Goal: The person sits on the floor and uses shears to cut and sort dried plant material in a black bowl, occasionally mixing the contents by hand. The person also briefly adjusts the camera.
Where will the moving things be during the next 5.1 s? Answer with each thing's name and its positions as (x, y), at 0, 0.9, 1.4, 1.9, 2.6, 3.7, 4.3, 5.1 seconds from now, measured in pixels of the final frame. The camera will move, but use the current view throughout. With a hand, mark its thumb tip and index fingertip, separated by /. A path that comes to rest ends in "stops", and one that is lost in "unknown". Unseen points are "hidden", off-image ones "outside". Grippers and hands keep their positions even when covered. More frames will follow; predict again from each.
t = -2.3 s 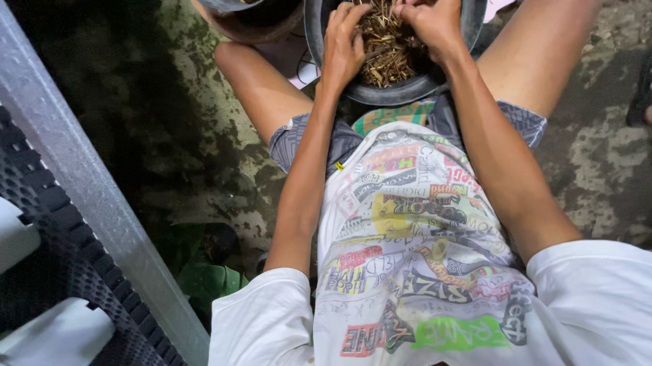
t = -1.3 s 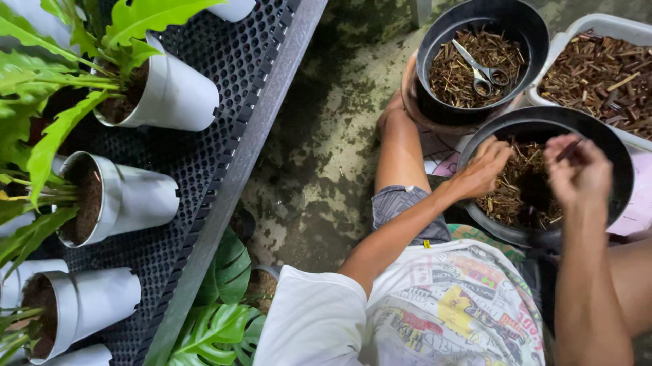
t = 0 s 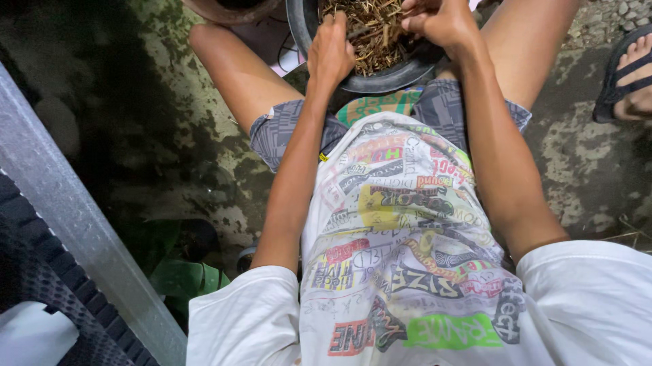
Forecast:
dried plant clippings: (375, 33) (383, 28) (374, 36) (376, 20) (379, 29) (370, 31) (372, 27) (383, 22)
left hand: (348, 41)/(342, 15) (372, 9)/outside outside (359, 16)/outside (363, 45)/(358, 36) outside outside outside
right hand: (396, 20)/(395, 3) outside outside unknown

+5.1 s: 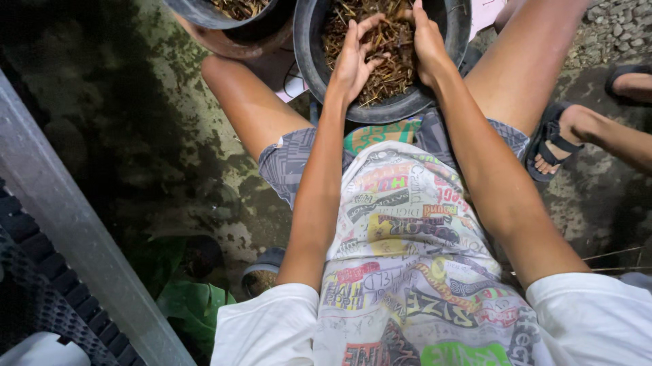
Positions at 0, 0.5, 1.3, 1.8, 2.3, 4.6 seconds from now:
left hand: (353, 11)/(388, 5) (359, 17)/(368, 4) (352, 32)/(361, 29) (346, 41)/(351, 27) (354, 31)/(354, 30) (339, 27)/(328, 4)
right hand: outside/(382, 2) outside/(393, 1) outside/(400, 5) (406, 18)/(406, 19) (402, 17)/(400, 17) unknown

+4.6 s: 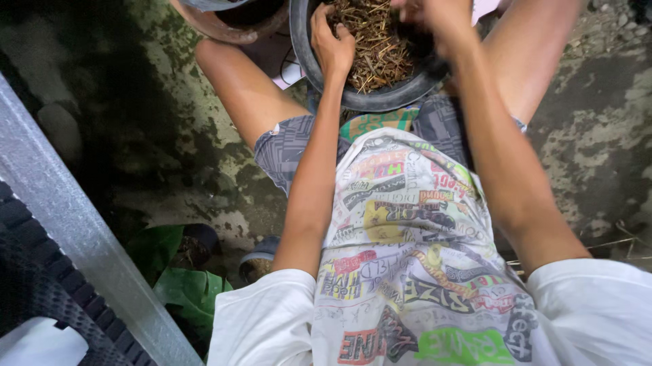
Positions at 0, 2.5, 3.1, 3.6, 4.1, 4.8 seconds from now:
dried plant clippings: (375, 45) (376, 39) (376, 34) (371, 31) (376, 31) (382, 29)
left hand: (340, 12)/outside (349, 6)/outside (351, 22)/(346, 7) (352, 31)/(354, 22) (353, 22)/(344, 17) outside

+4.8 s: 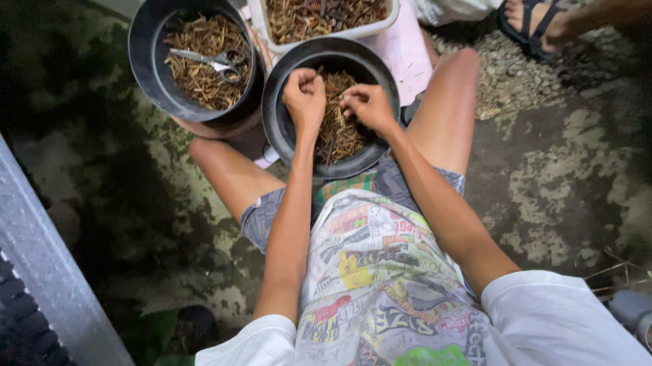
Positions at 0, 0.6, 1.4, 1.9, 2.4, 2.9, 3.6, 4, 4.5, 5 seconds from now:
left hand: (320, 72)/(314, 70) (318, 96)/(304, 83) (325, 102)/(324, 108) (314, 114)/(310, 112) (308, 87)/(301, 89) (321, 108)/(317, 114) (327, 146)/(318, 121) (342, 137)/(322, 113) (320, 132)/(317, 120) (353, 167)/(322, 111)
right hand: (340, 91)/(334, 90) (332, 89)/(344, 66) (330, 103)/(332, 95) (351, 106)/(351, 100) (342, 67)/(345, 82) (334, 89)/(329, 95) (366, 142)/(351, 127) (347, 127)/(348, 111) (359, 116)/(358, 108) (348, 96)/(354, 89)

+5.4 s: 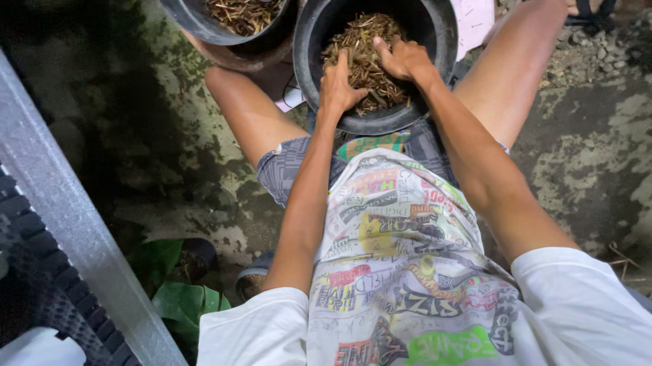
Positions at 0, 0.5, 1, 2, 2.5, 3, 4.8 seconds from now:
dried plant clippings: (367, 61) (369, 58) (365, 59) (370, 60) (370, 69) (372, 75) (374, 63)
left hand: (370, 91)/(345, 40) (358, 30)/(343, 27) (325, 26)/(316, 35) (346, 35)/(338, 34) (341, 36)/(347, 34) (346, 39)/(352, 34) (340, 28)/(341, 11)
right hand: (368, 32)/(394, 32) (385, 10)/(368, 49) (395, 22)/(399, 61) (394, 27)/(378, 45) (400, 29)/(379, 40) (396, 24)/(371, 32) (409, 2)/(375, 18)

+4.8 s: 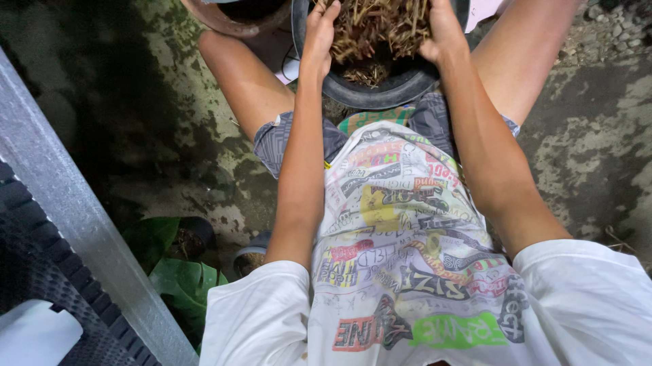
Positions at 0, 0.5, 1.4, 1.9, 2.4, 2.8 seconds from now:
dried plant clippings: (379, 28) (372, 42) (371, 40) (360, 45) (365, 48) (364, 42)
left hand: outside outside (356, 12)/outside (339, 8)/outside (344, 28)/(349, 15) (345, 22)/(346, 6)

